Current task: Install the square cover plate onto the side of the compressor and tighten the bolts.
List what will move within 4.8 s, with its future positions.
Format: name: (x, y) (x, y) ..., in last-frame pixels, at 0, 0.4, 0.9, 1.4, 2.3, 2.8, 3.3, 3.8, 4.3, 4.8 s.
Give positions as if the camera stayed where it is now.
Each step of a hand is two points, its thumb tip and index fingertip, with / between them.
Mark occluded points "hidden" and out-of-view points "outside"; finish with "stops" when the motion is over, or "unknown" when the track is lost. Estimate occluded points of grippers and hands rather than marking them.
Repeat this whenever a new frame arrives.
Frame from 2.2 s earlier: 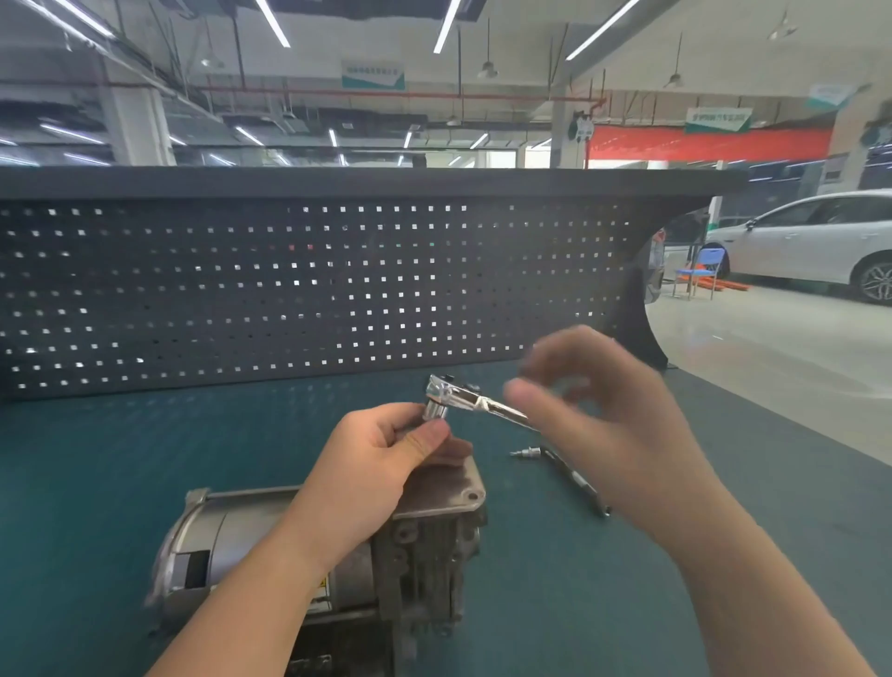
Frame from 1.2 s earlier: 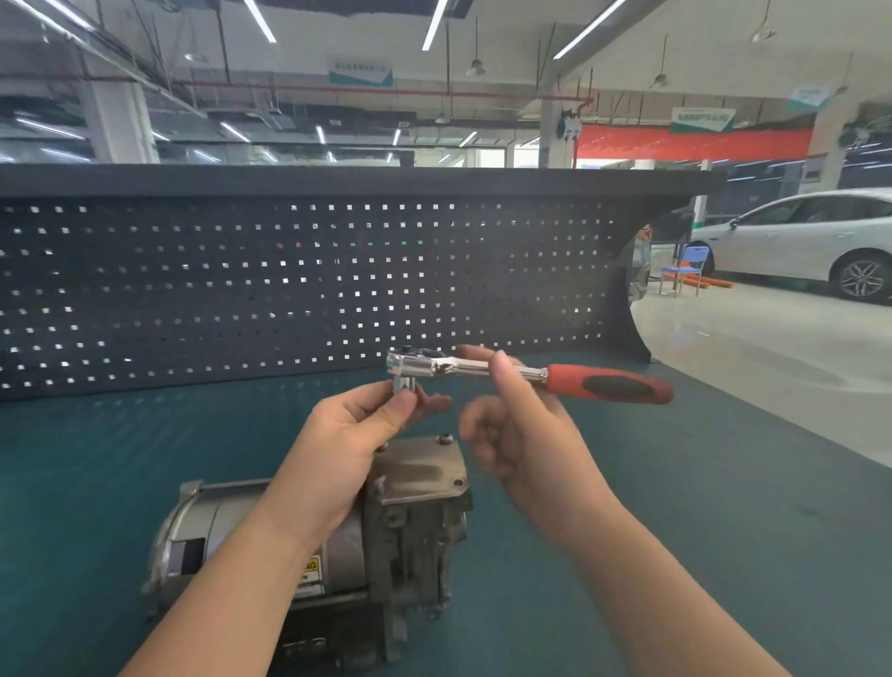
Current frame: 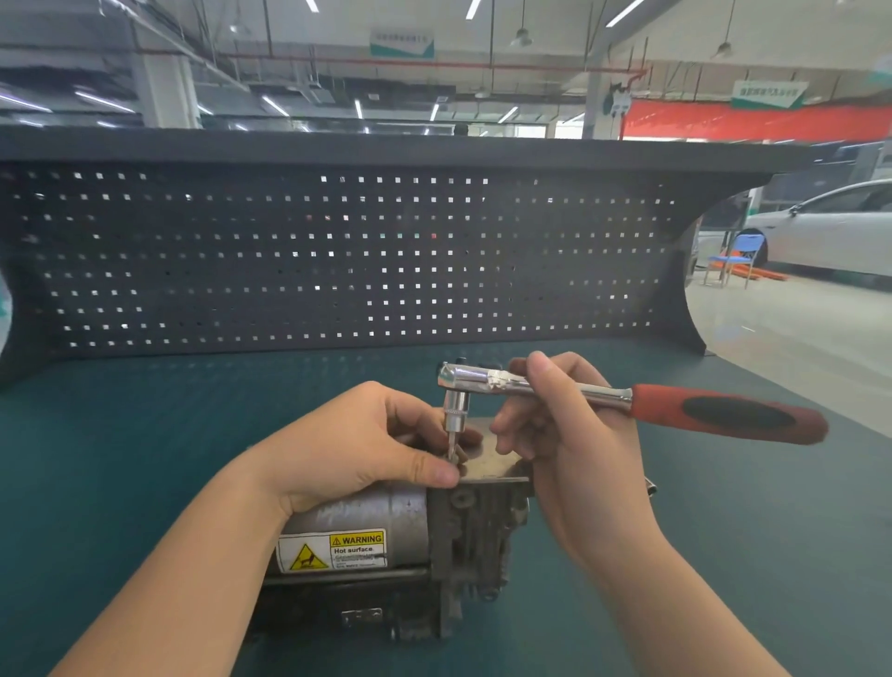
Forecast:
ratchet wrench with red handle: (620, 399) (631, 417) (627, 428) (599, 466) (598, 375) (566, 355) (611, 381) (592, 372) (612, 397) (621, 410)
left hand: (460, 487)/(460, 469) (457, 484)/(473, 468) (460, 482)/(472, 464) (462, 426)/(477, 424) (470, 439)/(475, 403) (462, 482)/(486, 432) (460, 475)/(483, 432) (480, 498)/(489, 410) (464, 482)/(482, 403) (465, 484)/(482, 398)
right hand: (520, 354)/(519, 388) (536, 370)/(531, 405) (501, 377)/(508, 409) (475, 387)/(483, 410) (524, 366)/(558, 378) (509, 347)/(530, 361) (520, 368)/(563, 387) (516, 360)/(552, 378) (532, 379)/(567, 401) (537, 385)/(572, 414)

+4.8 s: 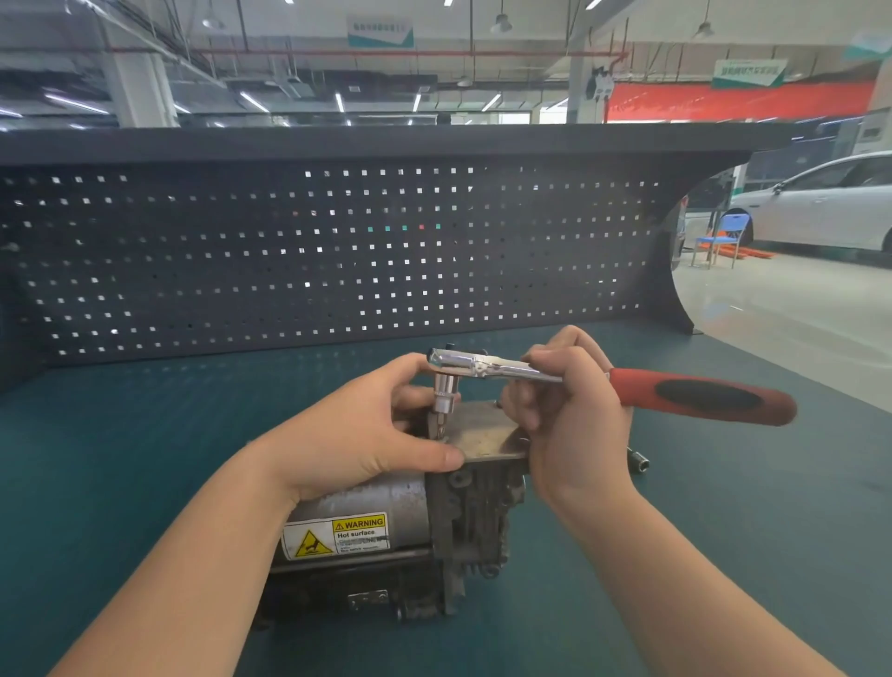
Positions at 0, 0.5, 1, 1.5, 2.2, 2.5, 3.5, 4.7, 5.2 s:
ratchet wrench with red handle: (608, 384) (588, 336) (600, 353) (608, 362) (610, 361) (616, 371) (615, 394) (592, 410) (594, 390)
left hand: (461, 464)/(474, 380) (439, 457)/(466, 416) (442, 456)/(462, 425) (445, 450)/(466, 433) (450, 449)/(467, 433) (450, 458)/(457, 443) (449, 451)/(458, 447) (462, 422)/(476, 405) (457, 421)/(468, 412)
right hand: (527, 365)/(561, 391) (510, 343)/(539, 345) (526, 348)/(558, 359) (531, 353)/(568, 368) (537, 353)/(577, 368) (530, 356)/(565, 374) (520, 367)/(535, 392) (481, 388)/(514, 381) (484, 337)/(508, 394)

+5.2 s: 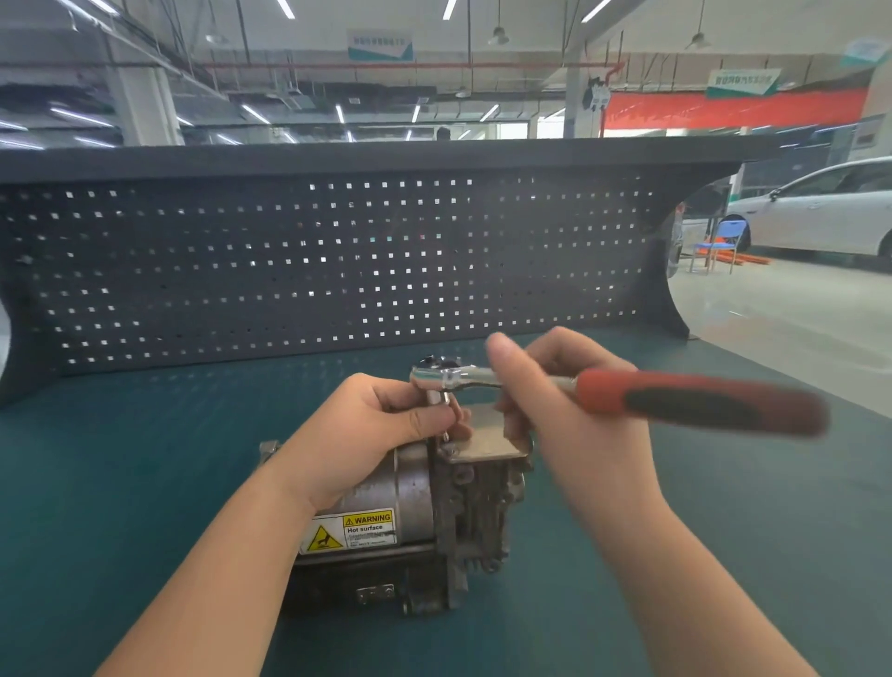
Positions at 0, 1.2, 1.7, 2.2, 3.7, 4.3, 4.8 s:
ratchet wrench with red handle: (585, 389) (579, 425) (559, 364) (583, 346) (587, 364) (569, 355) (553, 347)
left hand: (460, 420)/(470, 412) (470, 420)/(475, 397) (464, 414)/(483, 415) (459, 410)/(477, 410) (456, 413)/(475, 404) (462, 405)/(478, 396) (470, 406)/(481, 399)
right hand: (484, 341)/(507, 394) (482, 372)/(519, 405) (516, 345)/(517, 359) (501, 333)/(544, 355) (493, 347)/(527, 371) (518, 333)/(545, 357) (510, 323)/(534, 347)

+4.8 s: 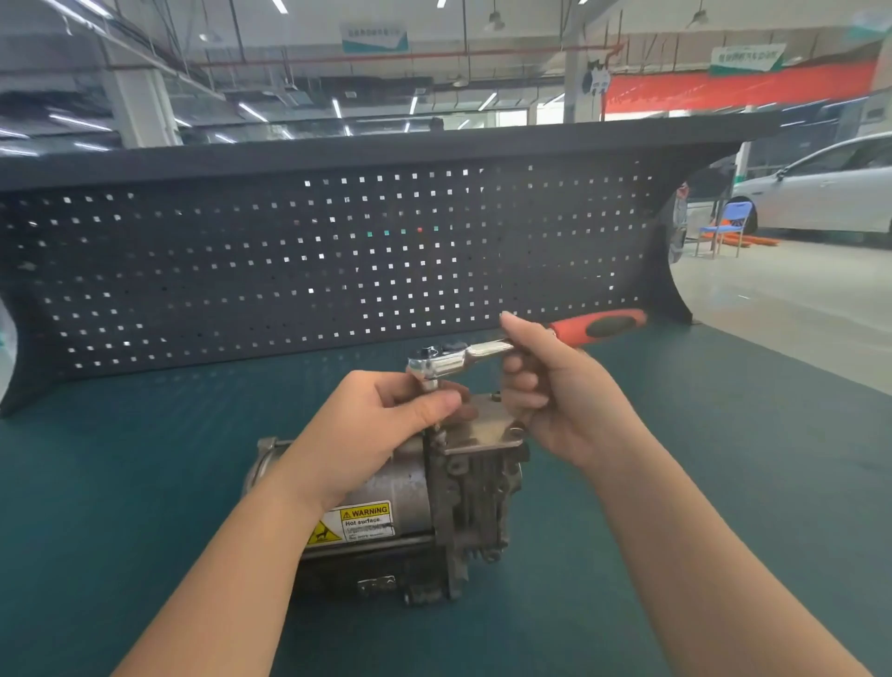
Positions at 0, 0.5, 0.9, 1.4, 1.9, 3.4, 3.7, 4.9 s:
ratchet wrench with red handle: (544, 336) (553, 339) (573, 365) (547, 387) (561, 398) stops
left hand: (461, 398)/(474, 391) (459, 398)/(472, 401) (470, 444)/(461, 395) (461, 432)/(436, 445) (464, 425)/(429, 438) (440, 432)/(476, 417) (448, 442)/(462, 408) (474, 408)/(414, 438)
right hand: (500, 314)/(525, 338) (499, 319)/(531, 345) (507, 332)/(528, 383) (509, 344)/(481, 359) (525, 348)/(491, 370) (532, 353)/(498, 374) stops

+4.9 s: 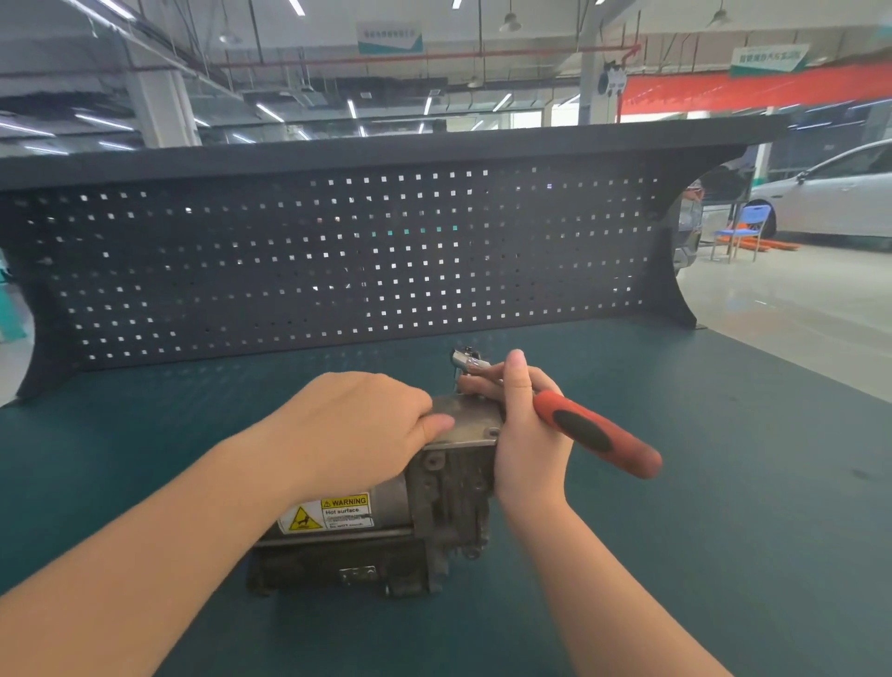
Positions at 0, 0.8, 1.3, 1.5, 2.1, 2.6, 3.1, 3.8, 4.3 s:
ratchet wrench with red handle: (542, 402) (541, 400) (541, 402) (542, 401) (544, 403) (533, 371) (470, 299) (440, 299) (439, 312)
left hand: (453, 404)/(394, 432) (448, 415)/(401, 436) (449, 416)/(405, 423) (449, 409)/(396, 425) (444, 416)/(413, 425) (457, 387)/(449, 363) (423, 368)/(407, 394) (412, 367)/(410, 396) (409, 368)/(411, 392)
right hand: (510, 352)/(478, 377) (508, 353)/(481, 378) (508, 355)/(482, 382) (509, 355)/(483, 381) (510, 354)/(483, 380) (472, 343)/(450, 352) (417, 429)/(406, 427) (401, 437)/(402, 421) (396, 433)/(428, 431)

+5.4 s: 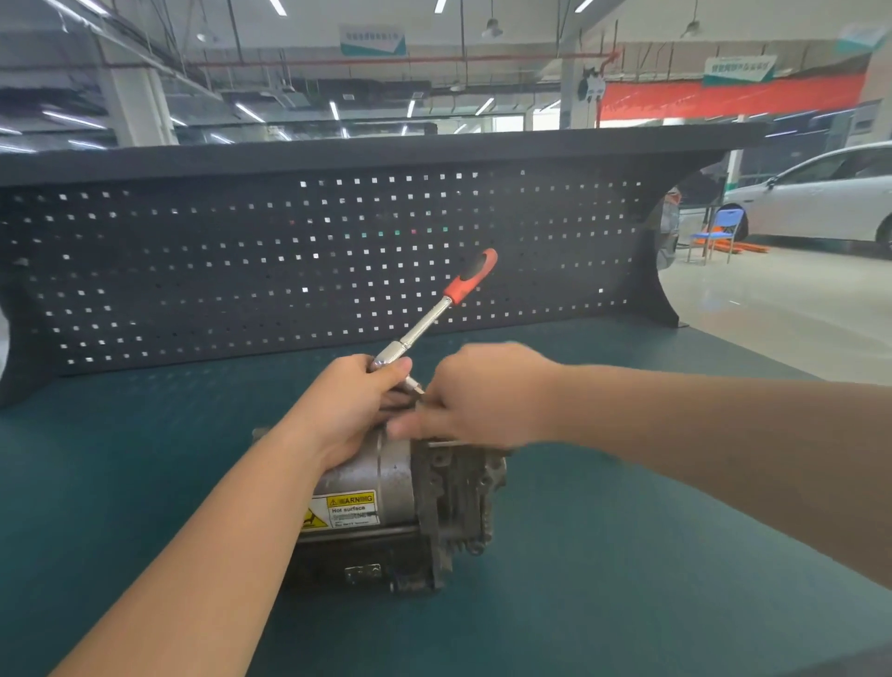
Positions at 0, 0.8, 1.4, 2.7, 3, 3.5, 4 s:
ratchet wrench with red handle: (445, 303) (415, 327) (429, 326) (577, 345) (583, 341) (581, 335) (577, 335)
small metal bolt: hidden hidden (499, 427) (474, 429) stops
left hand: (409, 362)/(417, 378) (378, 359)/(391, 358) (381, 349)/(395, 354) (472, 359)/(490, 352) (477, 364)/(488, 342) stops
right hand: (383, 397)/(460, 421) (483, 412)/(478, 414) (492, 423)/(492, 416) (470, 420)/(483, 410) (467, 425)/(500, 430) (486, 421)/(508, 403) (475, 426)/(500, 411)

